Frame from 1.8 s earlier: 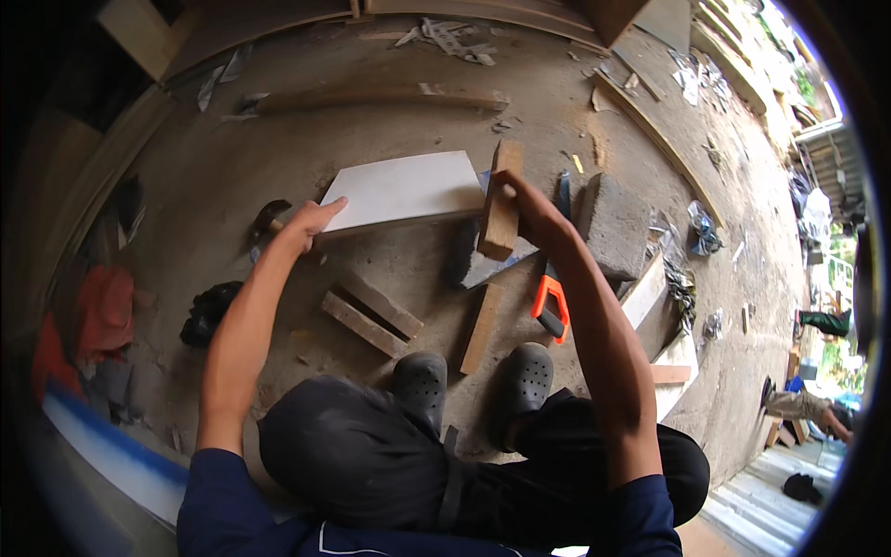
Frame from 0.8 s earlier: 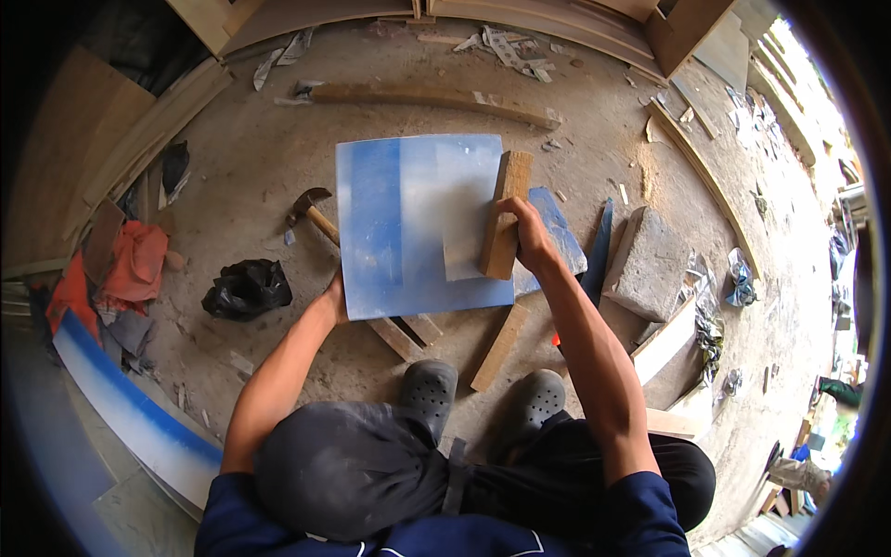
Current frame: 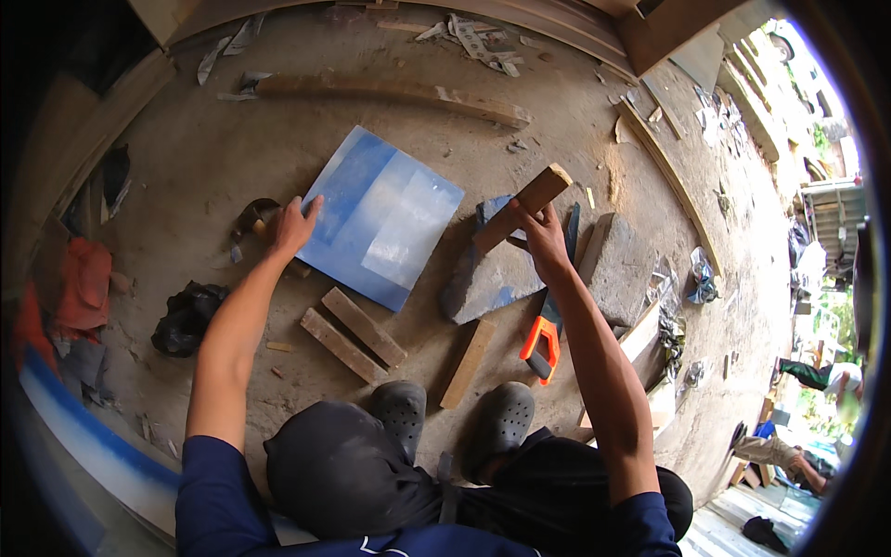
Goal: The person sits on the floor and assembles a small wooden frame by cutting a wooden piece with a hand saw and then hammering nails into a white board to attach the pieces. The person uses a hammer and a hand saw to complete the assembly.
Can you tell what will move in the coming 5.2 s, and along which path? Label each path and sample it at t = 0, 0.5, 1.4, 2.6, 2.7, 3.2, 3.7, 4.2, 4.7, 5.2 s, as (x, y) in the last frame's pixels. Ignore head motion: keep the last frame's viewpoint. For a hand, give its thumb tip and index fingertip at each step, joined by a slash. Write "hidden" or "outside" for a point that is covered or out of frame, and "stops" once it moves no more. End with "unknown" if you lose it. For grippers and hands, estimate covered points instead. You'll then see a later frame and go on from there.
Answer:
short wooden block: (522, 207) (480, 168) (473, 170) (453, 168) (452, 168) (466, 169) stops
left hand: (324, 199)/(302, 206) (353, 198)/(324, 187) (494, 167)/(467, 145) (463, 149)/(447, 149) (462, 150)/(447, 149) (463, 158)/(447, 155) (462, 153)/(443, 151) (472, 162)/(453, 153) (466, 159)/(447, 157) (475, 159)/(456, 154)
right hand: (514, 204)/(520, 198) (466, 180)/(474, 166) (468, 190)/(473, 164) (458, 203)/(462, 184) (454, 208)/(460, 186) (459, 205)/(461, 197) (450, 206)/(462, 193) (455, 209)/(467, 195) stops

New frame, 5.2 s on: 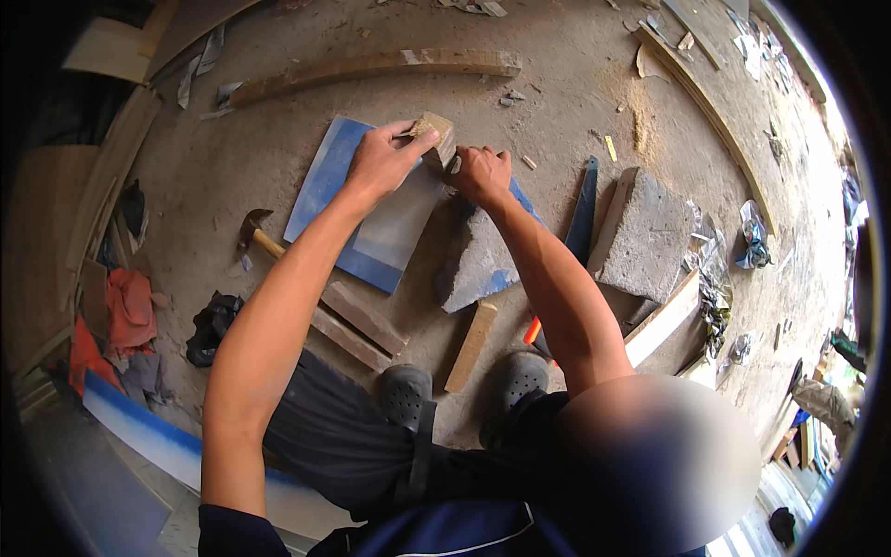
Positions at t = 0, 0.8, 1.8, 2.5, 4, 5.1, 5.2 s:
short wooden block: (436, 141) (435, 144) (443, 136) (437, 142) (423, 156) (402, 187) (402, 187)
left hand: (437, 136)/(425, 129) (438, 144)/(419, 143) (448, 137)/(431, 138) (441, 142)/(421, 135) (425, 154)/(399, 132) (402, 207)/(375, 177) (403, 210)/(374, 181)
right hand: (452, 176)/(458, 162) (458, 178)/(462, 165) (452, 183)/(465, 165) (457, 166)/(460, 158) (448, 173)/(459, 163) (439, 196)/(447, 178) (440, 194)/(447, 179)

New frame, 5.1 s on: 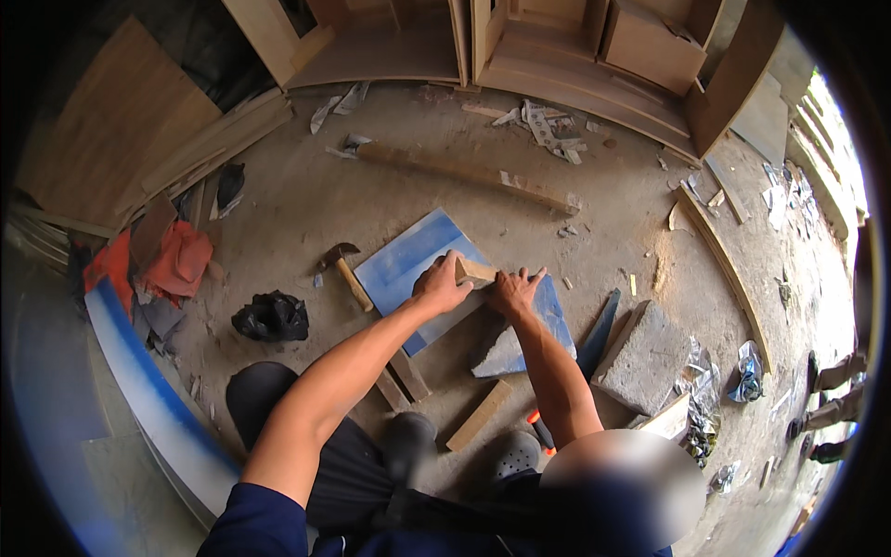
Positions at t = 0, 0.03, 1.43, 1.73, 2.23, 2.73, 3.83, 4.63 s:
square white and blue board: (415, 273) (415, 273) (441, 254) (441, 258) (471, 201) (545, 218) (503, 274) (497, 273)
short wooden block: (475, 270) (474, 271) (450, 291) (459, 284) (478, 250) (493, 244) (457, 226) (572, 347)
left hand: (470, 284)/(458, 256) (469, 287)/(456, 259) (430, 320)/(413, 297) (432, 319)/(415, 295) (459, 288)/(446, 265) (474, 291)/(472, 266) (439, 272)/(413, 254) (551, 367)/(537, 356)
right hand: (493, 292)/(503, 281) (495, 291)/(503, 282) (510, 244)/(517, 237) (505, 258)/(503, 257) (514, 199)/(520, 182) (574, 236)/(579, 219) (452, 331)/(444, 318) (607, 340)/(609, 331)

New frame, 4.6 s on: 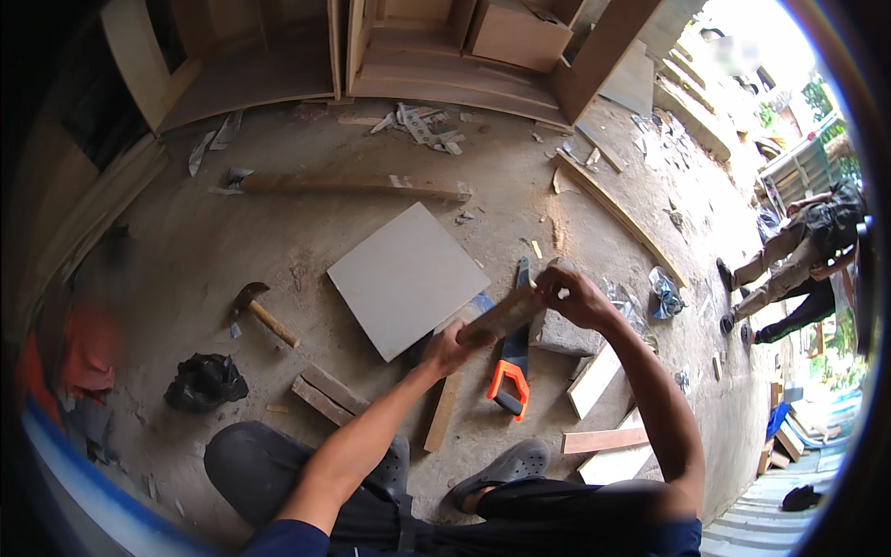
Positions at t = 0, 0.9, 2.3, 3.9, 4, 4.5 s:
short wooden block: (504, 315) (478, 388) (474, 322) stops
hand saw with orange handle: (514, 351) (514, 351) (556, 342) (526, 338) (525, 339) (526, 358)
left hand: (491, 339)/(470, 335) (507, 378)/(499, 378) (472, 310)/(460, 299) (477, 296)/(463, 307) stops
right hand: (538, 297)/(536, 289) (513, 374)/(516, 378) (510, 381)/(513, 388) (492, 399)/(496, 400) (491, 404)/(495, 404) (493, 435)/(497, 433)

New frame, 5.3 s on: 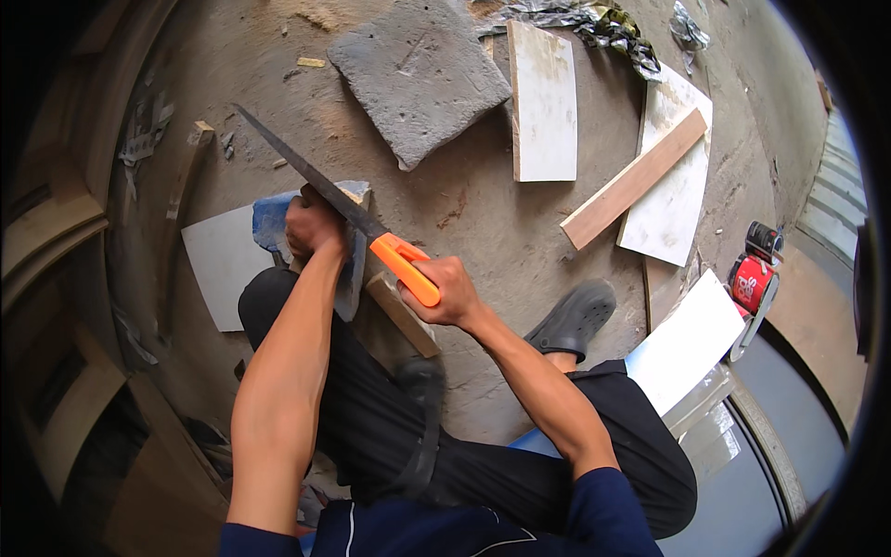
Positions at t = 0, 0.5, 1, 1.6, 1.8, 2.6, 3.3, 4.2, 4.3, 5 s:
hand saw with orange handle: (354, 213) (362, 225) (361, 223) (378, 233) (343, 200) (345, 210) (382, 236) (370, 232) (385, 244) (394, 246)
right hand: (404, 288)/(411, 285) (413, 296)/(420, 289) (422, 300)/(432, 292) (431, 304)/(436, 294) (400, 276)/(404, 270) (407, 293)/(415, 283) (440, 310)/(443, 300) (437, 313)/(447, 305) (439, 320)/(451, 311) (450, 320)/(460, 312)

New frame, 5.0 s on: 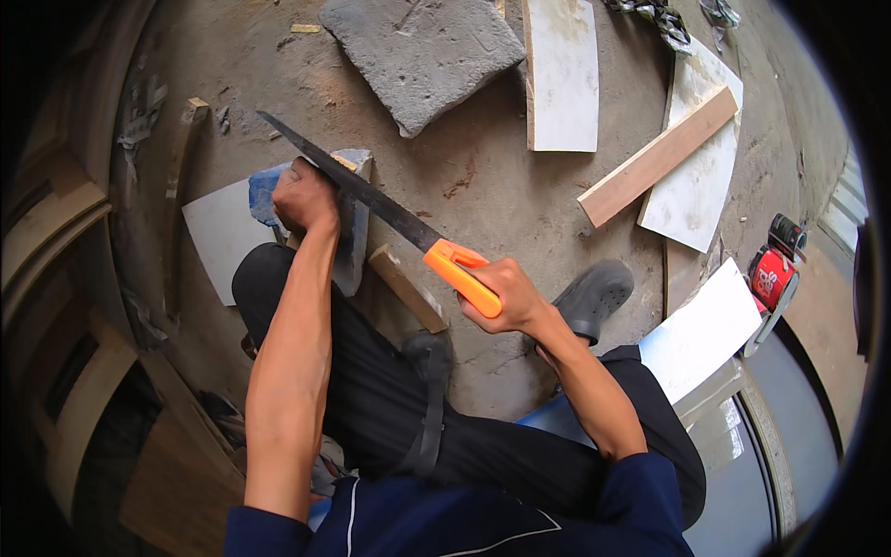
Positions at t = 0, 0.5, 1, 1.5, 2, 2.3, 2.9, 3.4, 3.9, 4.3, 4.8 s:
hand saw with orange handle: (397, 220) (346, 182) (346, 185) (370, 202) (345, 189) (362, 191) (330, 168) (359, 190) (385, 212) (391, 213) (341, 177)
right hand: (455, 300)/(467, 292) (405, 275)/(419, 268) (406, 271)/(410, 262) (423, 288)/(434, 281) (407, 272)/(418, 264) (412, 275)/(423, 263) (403, 256)/(406, 248) (427, 275)/(436, 265) (445, 293)/(454, 283) (461, 296)/(464, 287) (411, 253)/(418, 246)

